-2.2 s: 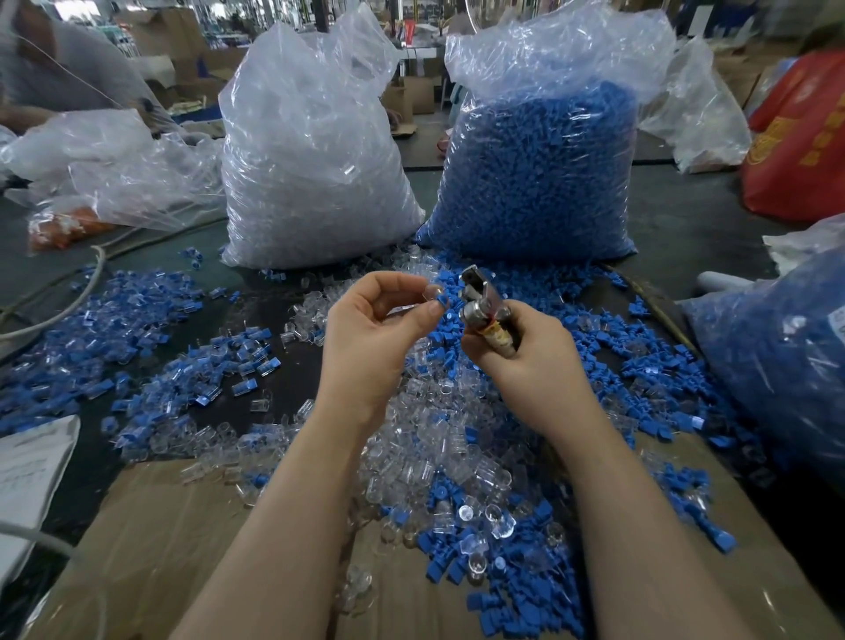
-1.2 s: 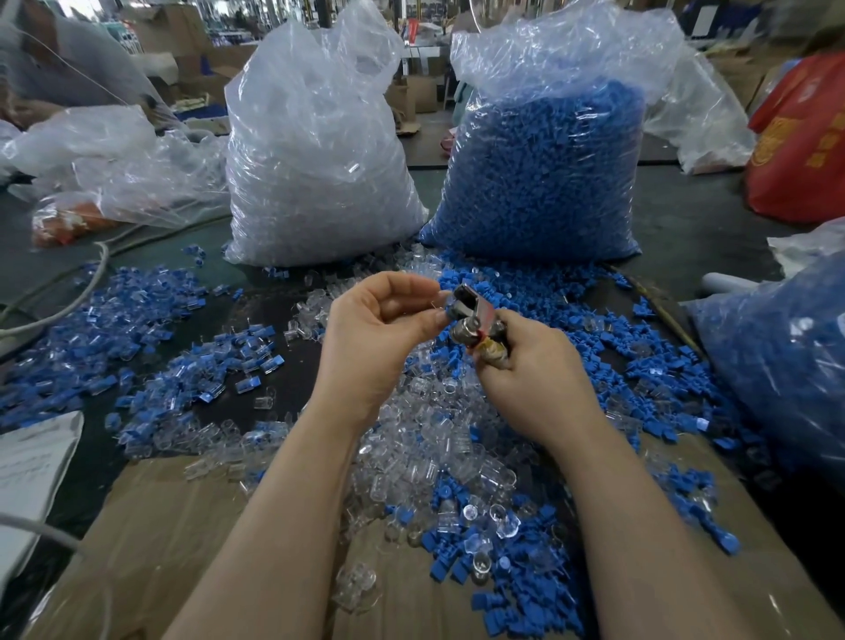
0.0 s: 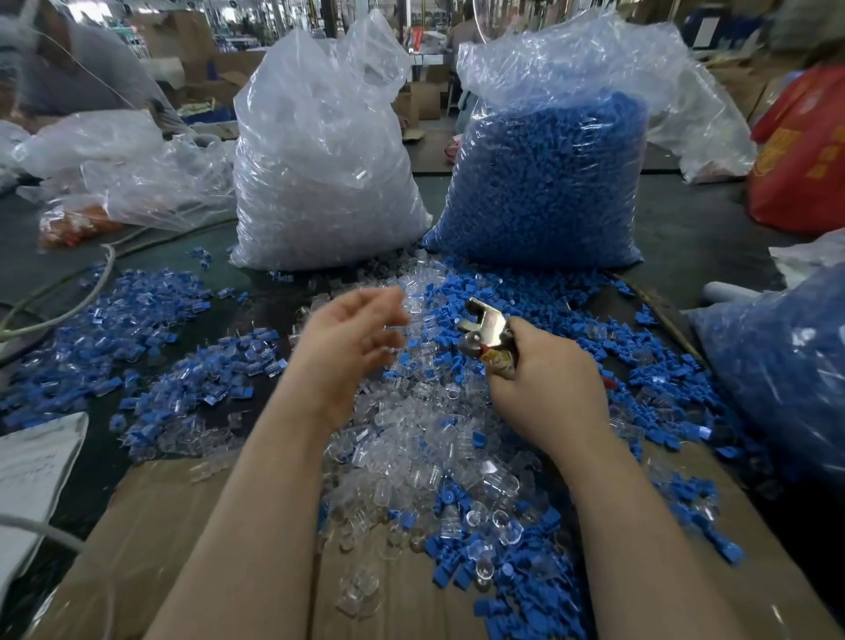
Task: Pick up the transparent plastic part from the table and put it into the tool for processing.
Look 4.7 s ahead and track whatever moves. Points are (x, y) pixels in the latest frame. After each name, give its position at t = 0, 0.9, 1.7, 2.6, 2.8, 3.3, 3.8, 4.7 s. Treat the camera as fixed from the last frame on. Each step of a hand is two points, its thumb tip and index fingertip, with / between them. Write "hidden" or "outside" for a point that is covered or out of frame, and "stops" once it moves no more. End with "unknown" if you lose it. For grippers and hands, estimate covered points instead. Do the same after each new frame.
metal crimping pliers with yellow handle: (491, 340) (537, 336) (482, 324) (493, 292) (493, 291) (484, 295) (496, 283) (489, 287)
left hand: (402, 293)/(403, 303) (392, 343)/(374, 342) (432, 377)/(436, 353) (432, 340)/(432, 324) (440, 339)/(440, 326) (472, 348)/(465, 339) (452, 339)/(455, 324) (459, 337)/(461, 323)
right hand: (493, 363)/(507, 365) (556, 375)/(577, 365) (482, 360)/(488, 352) (476, 337)/(485, 328) (473, 337)/(484, 326) (470, 342)/(485, 332) (472, 329)/(485, 317) (469, 330)/(483, 321)

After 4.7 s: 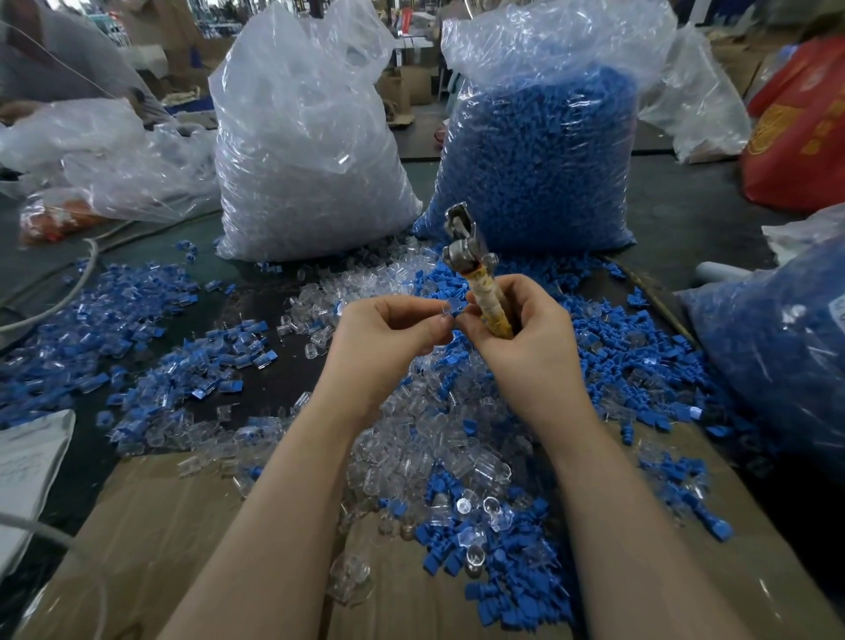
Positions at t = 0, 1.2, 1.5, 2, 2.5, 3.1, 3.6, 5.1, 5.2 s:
metal crimping pliers with yellow handle: (477, 271) (473, 274) (474, 295) (459, 314) (459, 315) (460, 313) (508, 295) (483, 297) (483, 296)
small transparent plastic part: (449, 311) (448, 302) (415, 282) (415, 274) (419, 273) (410, 270) hidden hidden hidden
left hand: (448, 323)/(450, 308) (445, 314)/(446, 301) (419, 297)/(414, 277) (417, 294)/(414, 264) (419, 295)/(419, 263) (396, 292)/(400, 266) (195, 334)/(211, 318) (445, 359)/(446, 350) (446, 349)/(446, 339)
right hand: (457, 316)/(471, 306) (456, 313)/(458, 312) (460, 329)/(471, 329) (449, 355)/(465, 346) (466, 366)/(463, 347) (476, 360)/(473, 342) (524, 324)/(522, 309) (477, 327)/(488, 338) (473, 327)/(483, 336)

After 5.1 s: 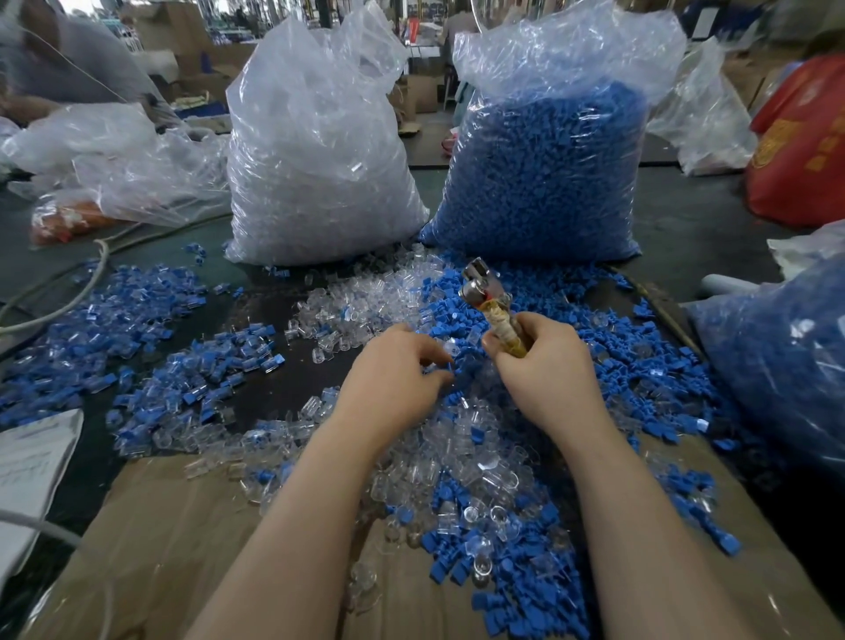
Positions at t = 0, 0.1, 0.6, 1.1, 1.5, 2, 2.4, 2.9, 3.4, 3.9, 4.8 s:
metal crimping pliers with yellow handle: (491, 305) (491, 304) (475, 306) (491, 292) (491, 292) (505, 281) (506, 281) (497, 283) (490, 287) stops
small transparent plastic part: hidden hidden hidden hidden hidden hidden (442, 315) (445, 305) (457, 310) (456, 312) (456, 304)
left hand: (452, 366)/(453, 357) (454, 356)/(453, 346) (471, 349)/(466, 334) (435, 377)/(451, 371) (439, 357)/(446, 368) (428, 315)/(426, 308) (455, 332)/(441, 305) (442, 314)/(449, 302) (450, 318)/(456, 306) (456, 326)/(455, 303) (457, 317)/(455, 301)
right hand: (484, 334)/(496, 346) (480, 335)/(491, 344) (455, 338)/(478, 352) (479, 323)/(485, 330) (475, 321)/(492, 342) (482, 309)/(492, 329) (482, 313)/(490, 326) (474, 315)/(489, 331) (470, 318)/(491, 340) (466, 320)/(474, 331) (468, 310)/(477, 332)

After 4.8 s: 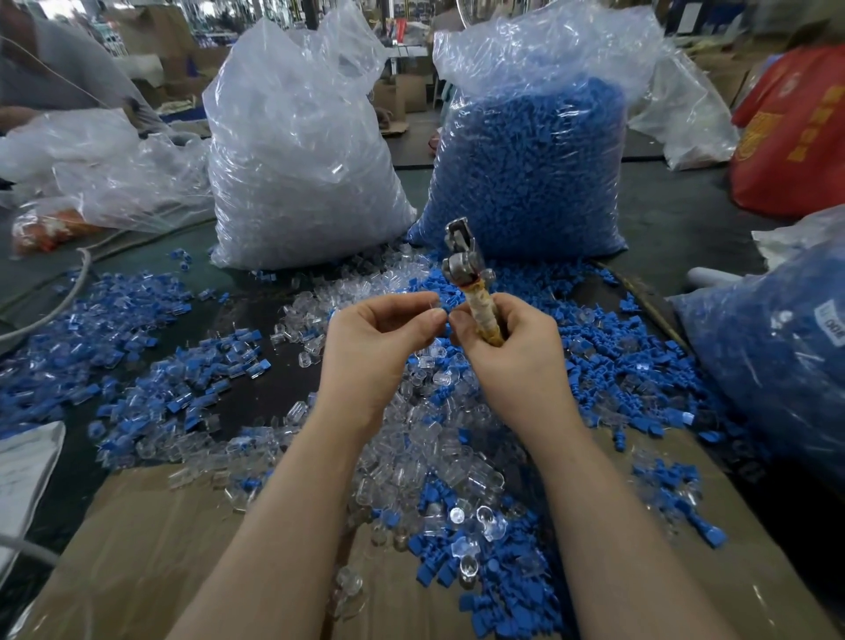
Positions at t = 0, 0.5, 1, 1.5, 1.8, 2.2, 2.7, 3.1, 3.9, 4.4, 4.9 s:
metal crimping pliers with yellow handle: (471, 281) (466, 300) (457, 323) (456, 327) (455, 326) (477, 312) (491, 304) (493, 301) (490, 298) (484, 293) (484, 292)
small transparent plastic part: (440, 305) (411, 282) (414, 282) (417, 287) (415, 285) (279, 292) hidden hidden hidden hidden hidden
left hand: (441, 317)/(438, 301) (417, 299)/(409, 275) (418, 303)/(404, 273) (419, 307)/(410, 273) (420, 304)/(409, 270) (273, 291)/(286, 286) (186, 330)/(216, 318) (438, 393)/(441, 390) (439, 346)/(442, 338) (446, 341)/(451, 326) (436, 373)/(446, 367)
right hand: (451, 311)/(461, 332) (447, 334)/(460, 336) (442, 361)/(455, 353) (470, 375)/(455, 359) (472, 374)/(452, 349) (479, 341)/(493, 339) (497, 328)/(493, 321) (497, 326)/(497, 325) (481, 323)/(494, 344) (455, 329)/(459, 329) (465, 330)/(458, 327)

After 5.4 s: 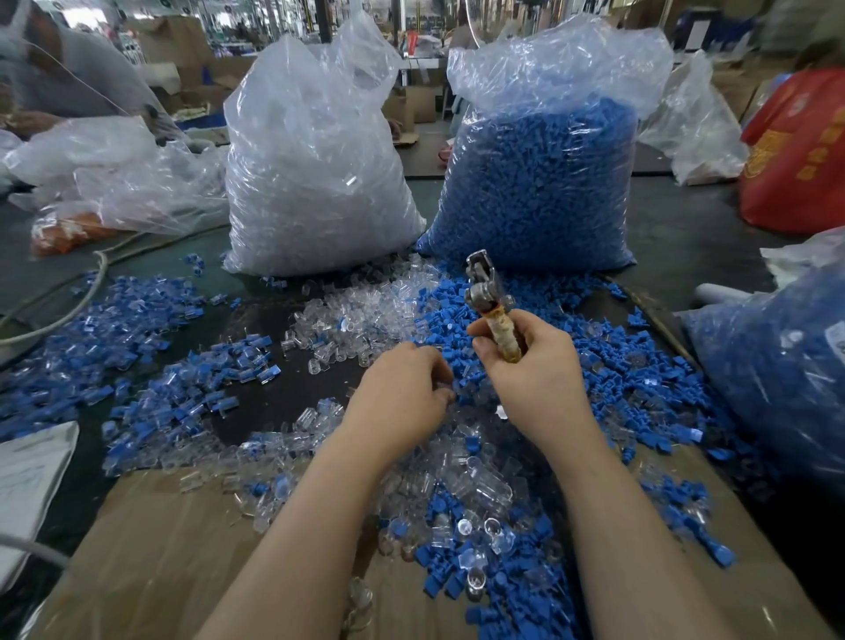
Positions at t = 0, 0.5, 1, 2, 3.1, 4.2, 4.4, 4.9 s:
metal crimping pliers with yellow handle: (492, 305) (515, 293) (516, 290) (496, 297) (501, 300) (470, 340) (468, 339) (486, 322)
small transparent plastic part: hidden hidden (452, 325) (454, 323) (442, 309) (435, 311) (434, 312) (344, 297)
left hand: (451, 381)/(450, 375) (454, 338)/(451, 330) (455, 345)/(453, 323) (459, 339)/(457, 322) (450, 323)/(438, 302) (436, 329)/(424, 294) (434, 328)/(422, 295) (339, 303)/(351, 297)
right hand: (473, 338)/(469, 336) (481, 325)/(485, 318) (473, 323)/(483, 309) (466, 328)/(474, 324) (477, 317)/(487, 341) (477, 372)/(470, 366) (482, 377)/(471, 368) (488, 359)/(494, 357)

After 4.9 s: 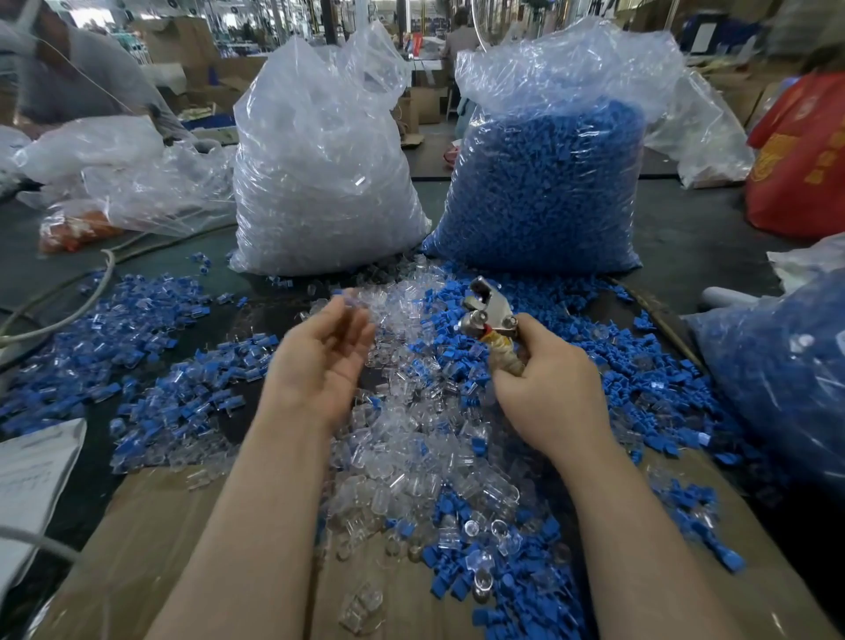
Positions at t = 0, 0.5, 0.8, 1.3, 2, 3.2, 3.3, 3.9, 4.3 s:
metal crimping pliers with yellow handle: (494, 325) (516, 318) (520, 316) (514, 318) (486, 338) (466, 338) (472, 334) (485, 325) (496, 315)
left hand: (346, 304)/(358, 298) (194, 360)/(210, 338) (330, 304)/(335, 306) (470, 397)/(479, 382) (434, 355)/(432, 344) (442, 419)/(450, 391) (428, 433)/(445, 402) (442, 380)/(436, 382) (444, 354)/(442, 351)
right hand: (495, 361)/(501, 360) (511, 347)/(517, 353) (513, 347)/(518, 350) (508, 350)/(520, 356) (485, 365)/(493, 364) (475, 373)/(474, 347) (478, 368)/(474, 341) (488, 361)/(490, 344) (489, 342)/(498, 347)

